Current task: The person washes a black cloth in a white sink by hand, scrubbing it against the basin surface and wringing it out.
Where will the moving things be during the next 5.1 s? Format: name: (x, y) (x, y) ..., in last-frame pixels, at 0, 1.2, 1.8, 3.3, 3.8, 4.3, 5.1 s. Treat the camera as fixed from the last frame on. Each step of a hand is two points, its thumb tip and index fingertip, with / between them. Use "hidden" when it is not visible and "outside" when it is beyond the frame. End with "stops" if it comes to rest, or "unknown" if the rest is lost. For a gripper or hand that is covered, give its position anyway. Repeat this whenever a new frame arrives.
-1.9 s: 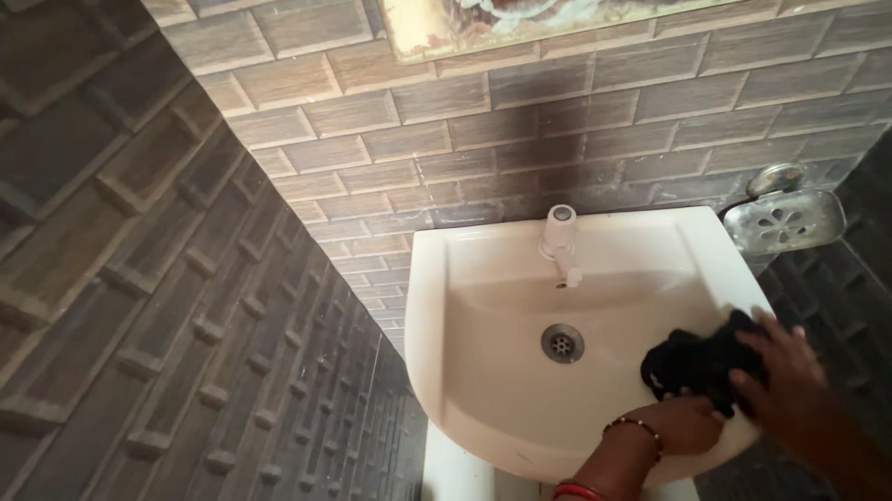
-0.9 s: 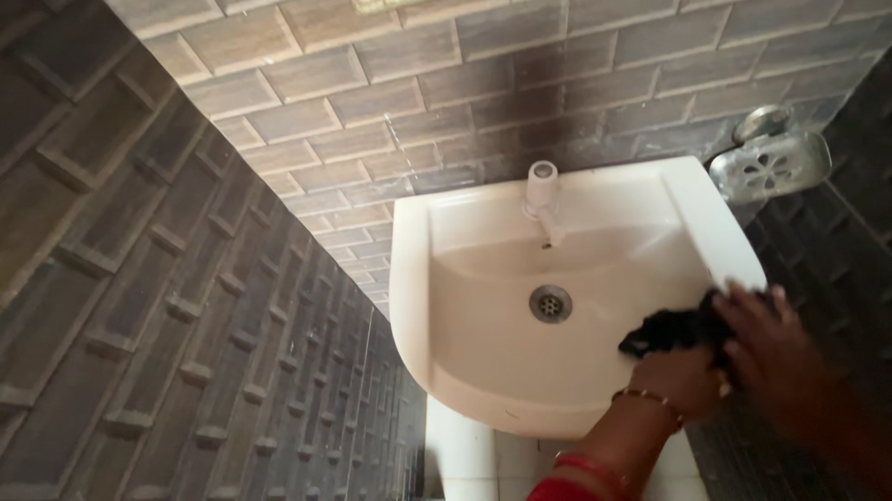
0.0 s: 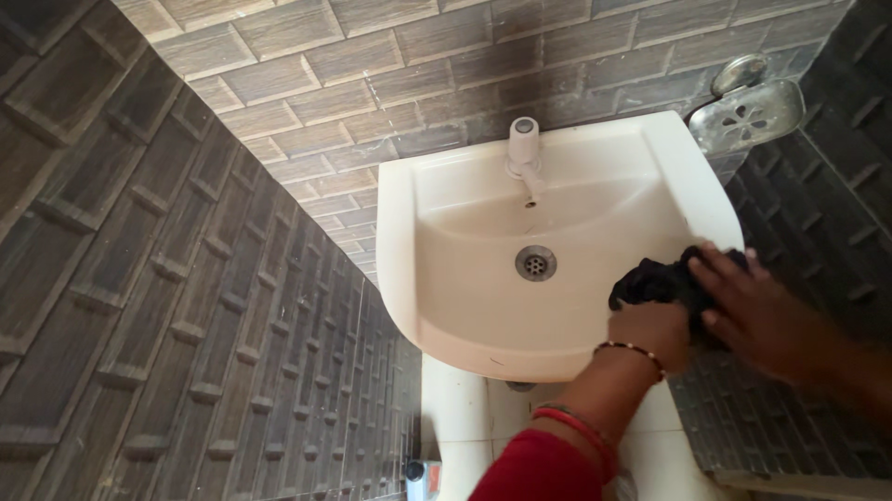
black cloth: (675, 288) (666, 232) (676, 299) (526, 301) (493, 301) (593, 322) (562, 295)
left hand: (678, 348)/(677, 332) (739, 342)/(655, 260) (635, 402)/(616, 365) (500, 328)/(481, 306) (498, 336)/(484, 315) (501, 329)/(485, 336) (499, 329)/(482, 336)
right hand: (706, 314)/(695, 256) (699, 224)/(691, 190) (701, 299)/(732, 250) (533, 339)/(548, 288) (512, 341)/(518, 296) (641, 329)/(644, 292) (565, 294)/(582, 237)

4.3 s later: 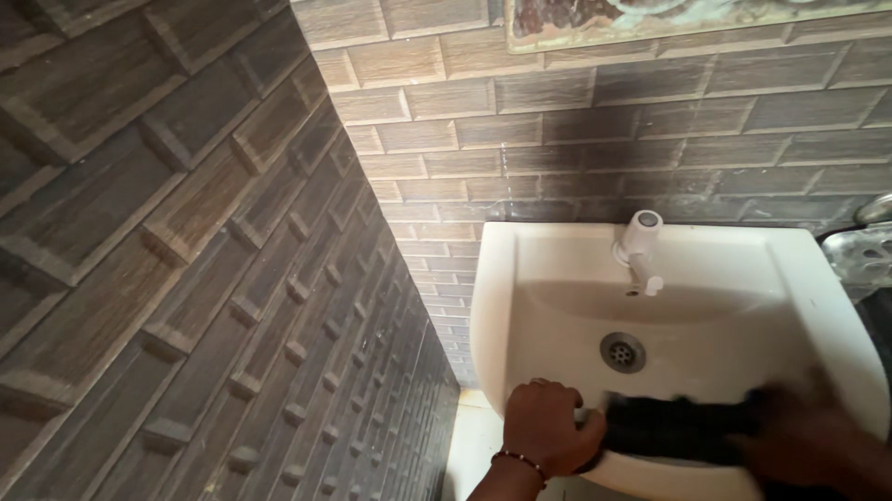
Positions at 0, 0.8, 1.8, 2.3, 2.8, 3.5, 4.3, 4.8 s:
black cloth: (683, 427) (645, 386) (653, 402) (618, 368) (571, 369) (637, 377) (636, 396) (650, 402)
left hand: (598, 416)/(576, 417) (589, 412)/(568, 414) (591, 408)/(573, 414) (592, 403)/(578, 410) (587, 400)/(573, 393) (587, 402)/(576, 409) (588, 401)/(577, 406) (588, 402)/(578, 414)
right hand: (742, 450)/(748, 409) (648, 386)/(676, 331) (661, 429)/(688, 380) (610, 374)/(647, 328) (593, 422)/(577, 368) (664, 323)/(664, 305) (619, 355)/(632, 332) (664, 380)/(680, 385)

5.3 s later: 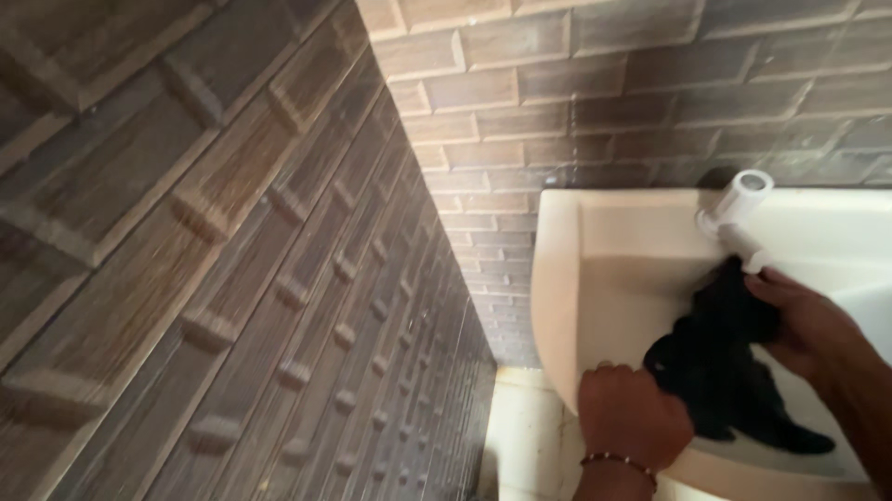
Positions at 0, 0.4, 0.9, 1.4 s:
black cloth: (721, 362) (712, 357) (727, 375) (715, 391)
left hand: (666, 398)/(650, 407) (667, 396)/(651, 405) (684, 356)/(672, 347) (718, 289)/(709, 293)
right hand: (752, 277)/(744, 269) (734, 284)/(748, 277) (726, 321)/(736, 285) (727, 311)/(730, 281)

